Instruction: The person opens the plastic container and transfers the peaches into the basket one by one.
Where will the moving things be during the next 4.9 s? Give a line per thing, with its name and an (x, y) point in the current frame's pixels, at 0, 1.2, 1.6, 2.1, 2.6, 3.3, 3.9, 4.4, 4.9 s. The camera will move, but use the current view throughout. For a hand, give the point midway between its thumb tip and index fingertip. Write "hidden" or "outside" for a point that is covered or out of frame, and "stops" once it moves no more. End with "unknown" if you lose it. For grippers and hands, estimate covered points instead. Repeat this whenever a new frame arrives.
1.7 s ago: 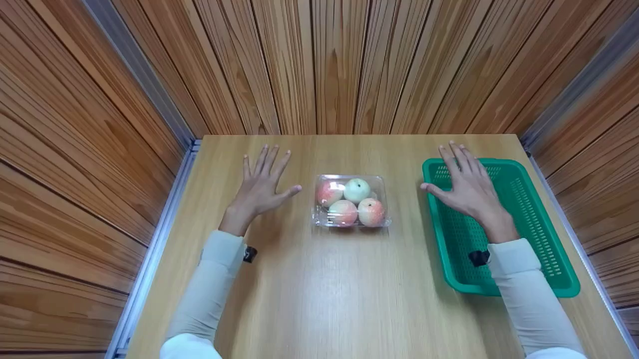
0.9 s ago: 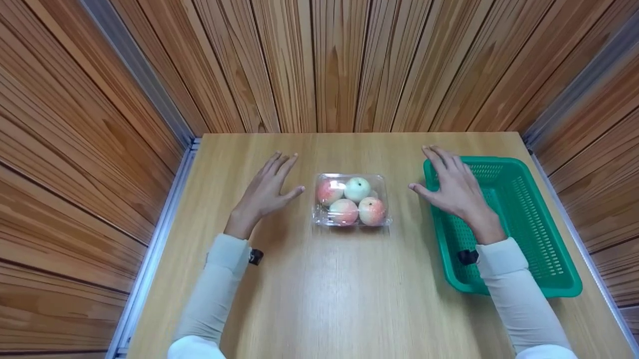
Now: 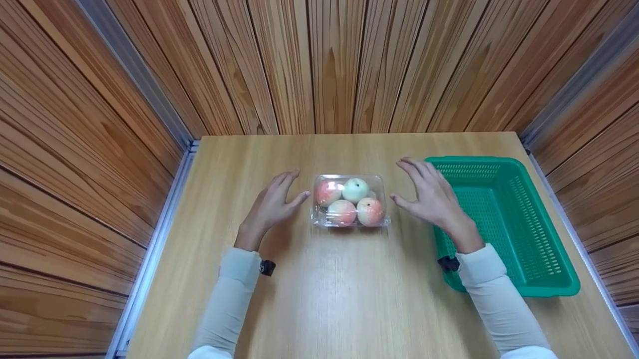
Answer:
left hand: (308, 182) (313, 198) (317, 202) (319, 208) (321, 212) stops
right hand: (400, 181) (375, 196) (367, 203) (363, 211) stops

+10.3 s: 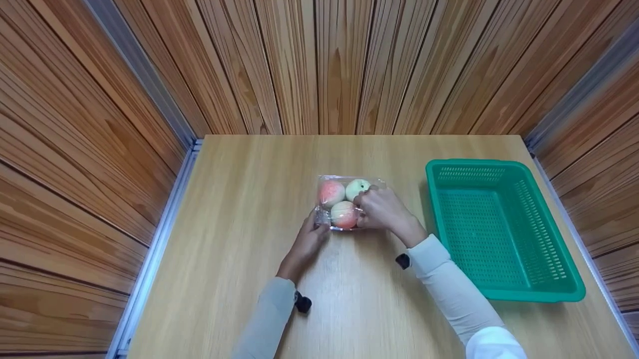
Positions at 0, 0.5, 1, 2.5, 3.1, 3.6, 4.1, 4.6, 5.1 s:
clear plastic clamshell container: (351, 202) (352, 201) (352, 201) (351, 199) (353, 199) (353, 196) stops
right hand: (363, 212) (364, 201) (367, 197) (364, 184) (370, 174) (376, 166) (378, 160) (378, 159) (371, 169)

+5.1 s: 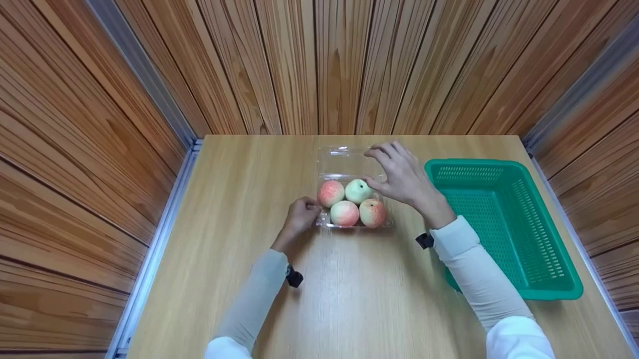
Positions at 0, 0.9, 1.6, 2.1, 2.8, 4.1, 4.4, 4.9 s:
right hand: (370, 168) (362, 181) (354, 192) (350, 197) (348, 201) (344, 210) stops

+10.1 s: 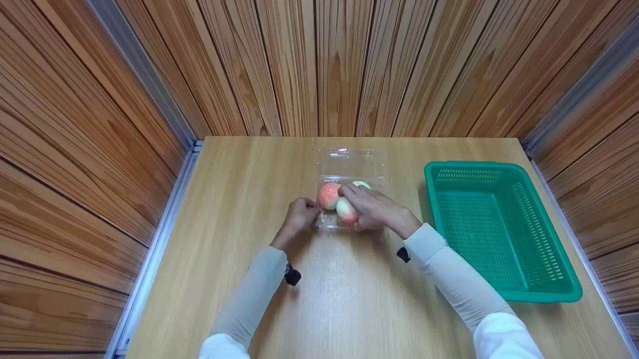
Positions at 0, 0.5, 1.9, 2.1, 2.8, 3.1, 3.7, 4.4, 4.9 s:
pink and pale yellow peach: (348, 209) (351, 207) (356, 201) (357, 200) (362, 197) (364, 195) (369, 192) (376, 188) (382, 186)
right hand: (350, 211) (344, 210) (352, 205) (353, 204) (360, 202) (362, 200) (366, 198) (372, 196) (379, 193)

